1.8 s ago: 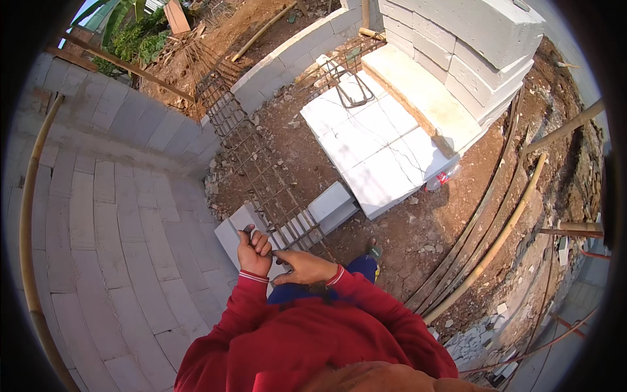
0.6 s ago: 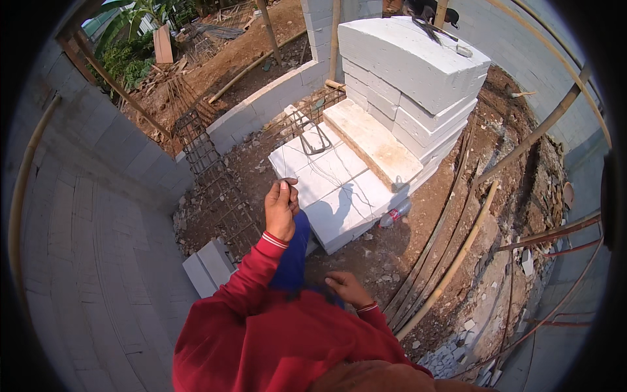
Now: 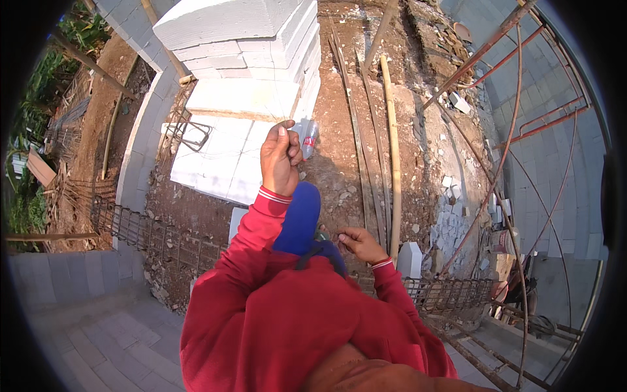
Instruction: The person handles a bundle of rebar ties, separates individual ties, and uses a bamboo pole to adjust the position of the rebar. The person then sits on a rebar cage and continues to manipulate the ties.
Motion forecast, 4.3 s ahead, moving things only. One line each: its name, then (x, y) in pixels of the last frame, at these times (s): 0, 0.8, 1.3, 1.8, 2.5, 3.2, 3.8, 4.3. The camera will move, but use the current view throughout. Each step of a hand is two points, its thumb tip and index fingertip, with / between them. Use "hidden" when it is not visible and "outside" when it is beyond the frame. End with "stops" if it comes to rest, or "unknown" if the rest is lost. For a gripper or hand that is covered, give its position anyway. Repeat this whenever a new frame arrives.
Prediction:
short bent piece of tie wire: (281, 113) (372, 95) (344, 45) (377, 31) (367, 26) hidden hidden (382, 64)
left hand: (282, 128)/(292, 125) (371, 108)/(381, 116) (345, 65)/(351, 75) (364, 50)/(366, 58) (352, 44)/(355, 49) (343, 108)/(342, 113) (352, 121)/(352, 124) (357, 123)/(357, 128)
right hand: (340, 239)/(334, 238) (382, 99)/(376, 96) (350, 55)/(346, 52) (374, 42)/(372, 41) (366, 38)/(365, 36) (376, 115)/(377, 118) (370, 105)/(371, 104) (386, 76)/(386, 75)

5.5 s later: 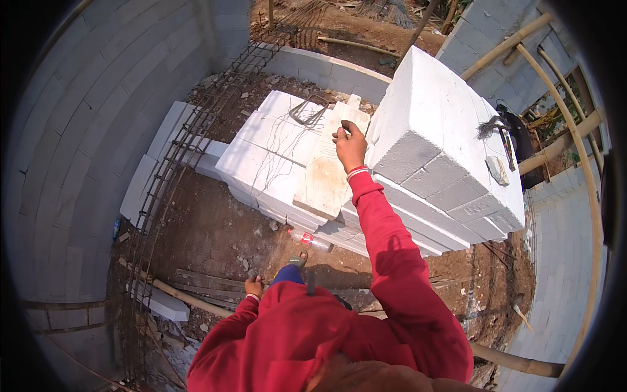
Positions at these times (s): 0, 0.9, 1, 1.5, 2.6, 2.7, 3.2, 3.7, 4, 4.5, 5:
looped bundle of dark tie wire: (492, 125) (492, 125) (492, 125) (491, 128) (436, 190) (439, 196) (437, 186) (438, 184) (456, 191) (459, 188) (441, 202)
short bent piece of tie wire: (343, 122) (487, 156) hidden hidden (487, 127) stops
left hand: (258, 273)/(263, 278) (274, 235)/(276, 240) (272, 237)/(275, 241) (258, 250)/(262, 253) (449, 199)/(449, 192) (456, 193)/(456, 193) (452, 162)/(455, 165) (455, 166)/(459, 169) (471, 185)/(472, 187) (466, 176)/(473, 181) (441, 205)/(449, 213)
right hand: (339, 127)/(340, 122) (488, 165)/(495, 146) (488, 150)/(489, 139) (484, 128)/(489, 133) (407, 283)/(416, 265) (409, 285)/(425, 268) (423, 316)/(416, 306) (414, 310)/(406, 306) (418, 303)/(410, 300) (413, 310)/(408, 306) (419, 312)/(417, 307)

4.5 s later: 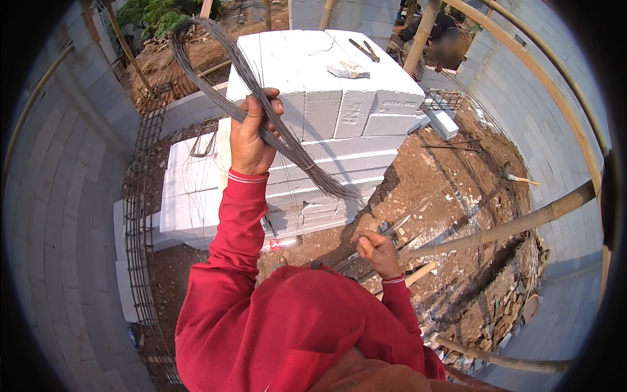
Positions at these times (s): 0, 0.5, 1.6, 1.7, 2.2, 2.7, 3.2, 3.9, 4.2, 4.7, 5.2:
looped bundle of dark tie wire: (263, 110) (221, 131) (247, 132) (247, 132) (296, 119) (296, 128) (310, 134) (307, 141) (306, 140) (319, 134) (295, 121)
long strand of tie wire: hidden hidden hidden hidden hidden (341, 156) (346, 153) (413, 145) (490, 179) hidden hidden
left hand: (248, 97)/(273, 94) (217, 134)/(224, 134) (252, 141)/(254, 146) (253, 141)/(255, 146) (279, 127)/(305, 158) (296, 130)/(300, 159) (298, 125)/(312, 161) (294, 127)/(302, 159) (296, 130)/(304, 160) (318, 131)/(318, 157) (290, 106)/(299, 127)
right hand: (361, 239)/(354, 239) (373, 238)/(368, 235) (325, 215)/(322, 208) (324, 216)/(322, 207) (315, 177)/(317, 171) (350, 149)/(350, 147) (352, 150)/(352, 151) (464, 140)/(444, 136) (534, 184)/(528, 173) (581, 282)/(580, 285) unknown

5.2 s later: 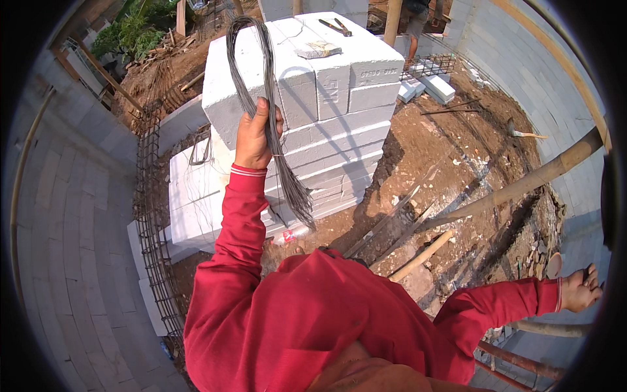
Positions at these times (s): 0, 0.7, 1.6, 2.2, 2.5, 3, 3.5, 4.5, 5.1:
looped bundle of dark tie wire: (266, 113) (289, 130) (288, 141) (305, 146) (337, 153) (359, 155) (308, 151) (288, 141) (330, 131)
long strand of tie wire: hidden hidden (308, 256) (307, 259) (302, 261) (292, 254) (302, 260) (302, 254) (310, 218)
left hand: (259, 99)/(274, 117) (284, 105)/(293, 139) (284, 113)/(295, 131) (308, 125)/(313, 151) (334, 145)/(331, 167) (357, 155)/(353, 171) (310, 135)/(315, 157) (288, 122)/(297, 145) (338, 116)/(325, 135)

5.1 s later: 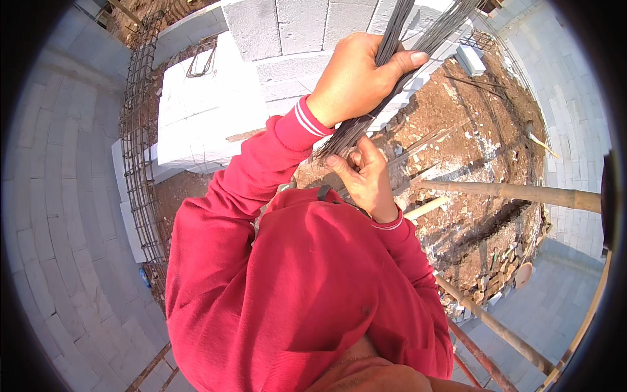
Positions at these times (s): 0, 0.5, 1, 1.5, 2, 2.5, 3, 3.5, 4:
looped bundle of dark tie wire: (392, 69) outside outside stops
long strand of tie wire: (338, 162) (411, 152) (429, 141) (473, 152) (488, 158) (520, 177) (506, 169) (489, 163) (451, 121)
left hand: (422, 58)/(391, 73) outside (420, 77)/(424, 80) (492, 114)/(486, 82) (517, 142)/(515, 151) (513, 168)/(503, 180) (503, 164)/(498, 177) (494, 157)/(485, 171) (457, 7)/(463, 23)
right hand: (330, 159)/(338, 139) (421, 156)/(410, 150) (456, 168)/(438, 155) (473, 174)/(454, 169) (466, 174)/(453, 174) (527, 186)/(540, 170) (506, 175)/(515, 160) (488, 176)/(497, 164) (429, 185)/(433, 178)

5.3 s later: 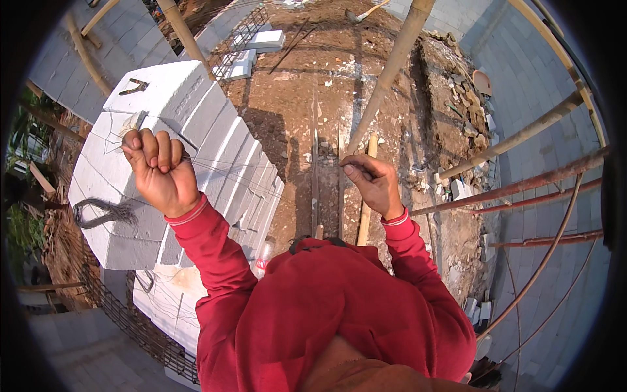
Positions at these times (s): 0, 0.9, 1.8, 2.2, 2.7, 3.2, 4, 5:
long strand of tie wire: (250, 165) (232, 179) (261, 145) (279, 143) (302, 124) (312, 128) (314, 124) (340, 199)
left hand: (125, 145)/(136, 147) (107, 139)/(117, 138) (207, 106)/(228, 110) (245, 116)/(265, 124) (299, 131)/(315, 144) (312, 136)/(323, 155) (306, 126)/(313, 134) (324, 143)/(330, 149)
right hand: (347, 171)/(344, 166) (322, 213)/(319, 205) (309, 169)/(305, 141) (298, 142)/(289, 136) (304, 123)/(305, 122) (315, 123)/(311, 114) (325, 128)/(325, 93) (351, 241)/(354, 231)

